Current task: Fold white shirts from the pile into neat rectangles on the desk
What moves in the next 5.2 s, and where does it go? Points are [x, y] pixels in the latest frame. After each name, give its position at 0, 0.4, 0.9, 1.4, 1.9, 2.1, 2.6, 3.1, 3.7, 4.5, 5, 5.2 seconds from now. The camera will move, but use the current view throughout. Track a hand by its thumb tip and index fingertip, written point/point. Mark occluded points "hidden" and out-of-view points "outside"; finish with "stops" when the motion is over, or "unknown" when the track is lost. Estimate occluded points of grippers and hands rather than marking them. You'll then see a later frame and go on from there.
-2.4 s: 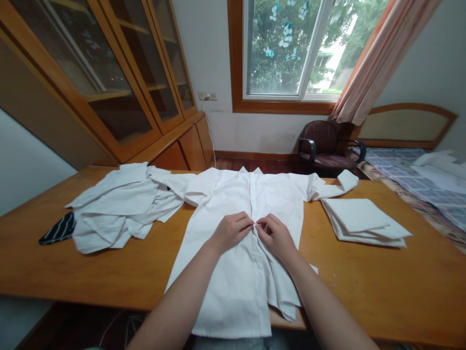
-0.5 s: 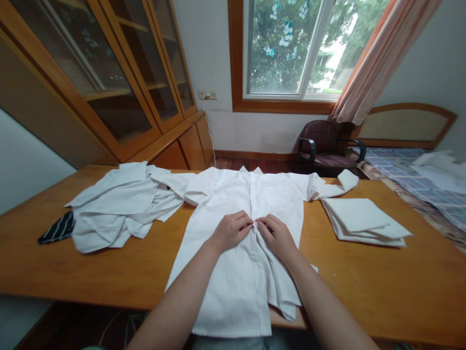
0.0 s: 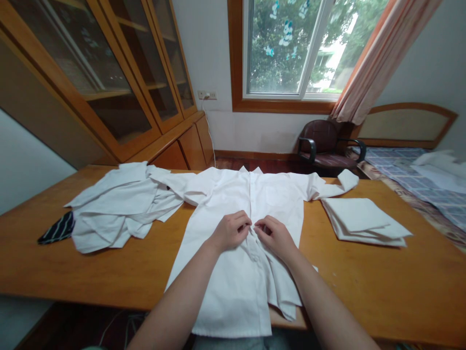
white long-sleeved button-up shirt: [248, 227] [247, 226] [248, 226] [247, 227] [247, 230] [247, 231] [246, 223] [246, 215] [250, 211] stops
left hand: [247, 226]/[252, 229] [248, 224]/[251, 227] [246, 223]/[250, 225] [240, 217]/[244, 219] [243, 218]/[247, 209] [243, 217]/[247, 208] [242, 212]/[246, 202] [240, 206]/[246, 200] [252, 229]/[255, 227] [244, 217]/[252, 218] [246, 217]/[251, 217] [248, 220]/[251, 219]
right hand: [256, 229]/[255, 229] [257, 229]/[258, 231] [258, 225]/[260, 230] [264, 223]/[267, 232] [266, 262]/[270, 276] [271, 261]/[261, 270] [260, 232]/[257, 217] [270, 221]/[267, 207] [272, 212]/[269, 201] [254, 231]/[258, 230] [257, 227]/[258, 228] [260, 225]/[260, 227]

